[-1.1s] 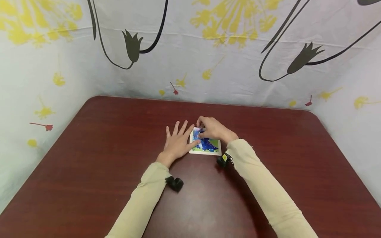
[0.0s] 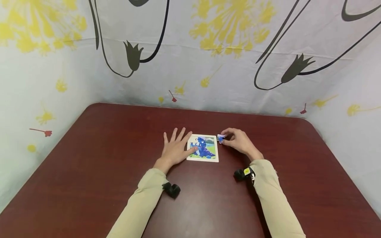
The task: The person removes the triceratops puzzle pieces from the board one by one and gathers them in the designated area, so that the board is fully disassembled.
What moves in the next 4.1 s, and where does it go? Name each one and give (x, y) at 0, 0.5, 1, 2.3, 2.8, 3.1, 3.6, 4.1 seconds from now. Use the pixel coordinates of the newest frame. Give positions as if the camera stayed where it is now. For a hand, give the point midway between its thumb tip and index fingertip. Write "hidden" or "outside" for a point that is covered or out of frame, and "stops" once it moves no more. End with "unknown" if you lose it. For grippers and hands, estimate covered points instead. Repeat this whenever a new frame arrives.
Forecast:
right hand: (226, 138) (225, 139) (224, 136) (202, 142) (205, 140) stops

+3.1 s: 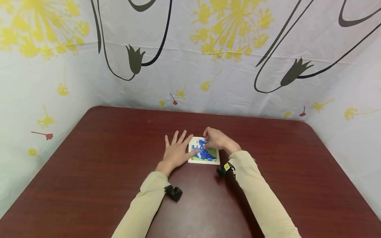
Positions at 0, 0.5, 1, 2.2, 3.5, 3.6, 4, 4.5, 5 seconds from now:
blue puzzle piece with white edge: (203, 142) (203, 142) (203, 141) (226, 137) (231, 143) stops
right hand: (207, 142) (207, 143) (206, 143) (232, 137) (236, 141) (236, 137) (215, 143) stops

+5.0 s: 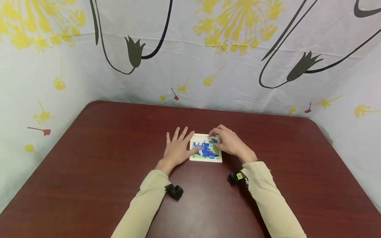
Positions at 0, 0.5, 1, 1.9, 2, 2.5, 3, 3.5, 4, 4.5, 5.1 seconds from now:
sky and mountain corner puzzle piece: (213, 140) (215, 139) (232, 132) (248, 140) stops
right hand: (215, 141) (216, 139) (235, 132) (251, 140) (251, 140) (250, 141) (253, 136) (232, 135) (203, 148) stops

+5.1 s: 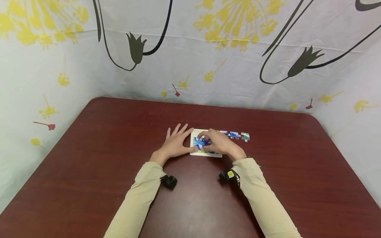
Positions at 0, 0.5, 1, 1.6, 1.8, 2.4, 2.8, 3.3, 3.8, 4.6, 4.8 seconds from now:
light blue dinosaur face puzzle piece: (198, 141) (198, 141) (198, 141) (227, 134) (230, 137) (225, 143) stops
right hand: (203, 144) (202, 143) (202, 141) (232, 134) (236, 137) (232, 143) (231, 144) (229, 139) (212, 143) stops

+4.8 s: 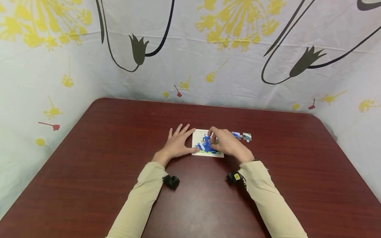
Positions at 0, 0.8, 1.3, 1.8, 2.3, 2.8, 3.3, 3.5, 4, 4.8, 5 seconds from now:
dark blue dinosaur body puzzle piece: (207, 140) (226, 135) (241, 144) (239, 144) (238, 144) (238, 145) hidden hidden hidden (239, 145) (239, 145)
green and light blue puzzle piece: (216, 143) (216, 143) (216, 143) (216, 143) (216, 143) (216, 143) (216, 143) (215, 143) (215, 142) (247, 137) (250, 140)
right hand: (212, 141) (232, 137) (248, 145) (246, 145) (245, 145) (245, 146) (222, 143) (220, 144) (221, 142) (253, 138) (256, 141)

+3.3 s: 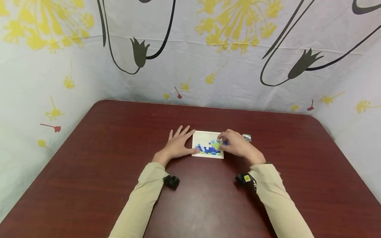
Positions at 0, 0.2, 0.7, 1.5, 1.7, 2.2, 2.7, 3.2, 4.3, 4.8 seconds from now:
green and light blue puzzle piece: (215, 144) (215, 144) (215, 143) (246, 138) (249, 141) (250, 145) stops
right hand: (222, 143) (220, 145) (221, 143) (252, 139) (256, 142) (257, 147) (256, 148) (257, 145) (204, 152) (204, 152)

